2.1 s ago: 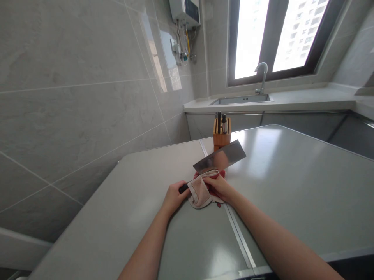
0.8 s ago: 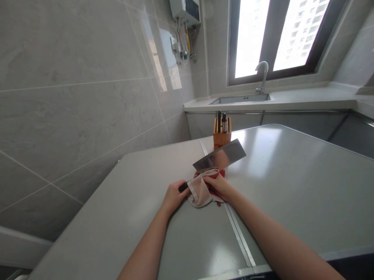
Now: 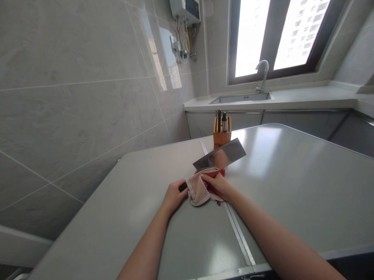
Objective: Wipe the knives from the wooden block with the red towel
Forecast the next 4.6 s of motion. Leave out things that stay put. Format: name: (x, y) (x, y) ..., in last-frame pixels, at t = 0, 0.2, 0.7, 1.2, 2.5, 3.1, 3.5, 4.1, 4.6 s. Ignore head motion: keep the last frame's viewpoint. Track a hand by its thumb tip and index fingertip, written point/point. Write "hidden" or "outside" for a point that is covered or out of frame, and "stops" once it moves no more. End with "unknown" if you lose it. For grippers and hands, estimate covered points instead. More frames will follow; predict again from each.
steel cleaver with black handle: (215, 159) (215, 159) (215, 159) (215, 161) (216, 175) (217, 170) (216, 167) (213, 164) (210, 159)

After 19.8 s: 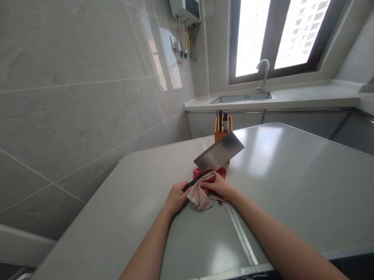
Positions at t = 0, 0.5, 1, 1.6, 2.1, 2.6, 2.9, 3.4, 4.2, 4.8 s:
left hand: (193, 187)/(190, 193) (194, 188)/(191, 194) (193, 186)/(189, 194) (188, 182)/(186, 192) (187, 181)/(189, 193) (189, 181)/(188, 193) stops

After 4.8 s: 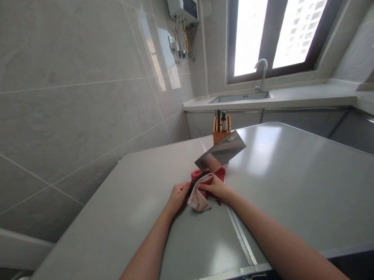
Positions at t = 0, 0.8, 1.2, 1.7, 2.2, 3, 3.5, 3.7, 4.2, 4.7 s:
right hand: (198, 186)/(197, 180) (200, 180)/(198, 176) (198, 185)/(199, 179) (197, 190)/(196, 180) (198, 182)/(196, 178) (199, 178)/(196, 177) stops

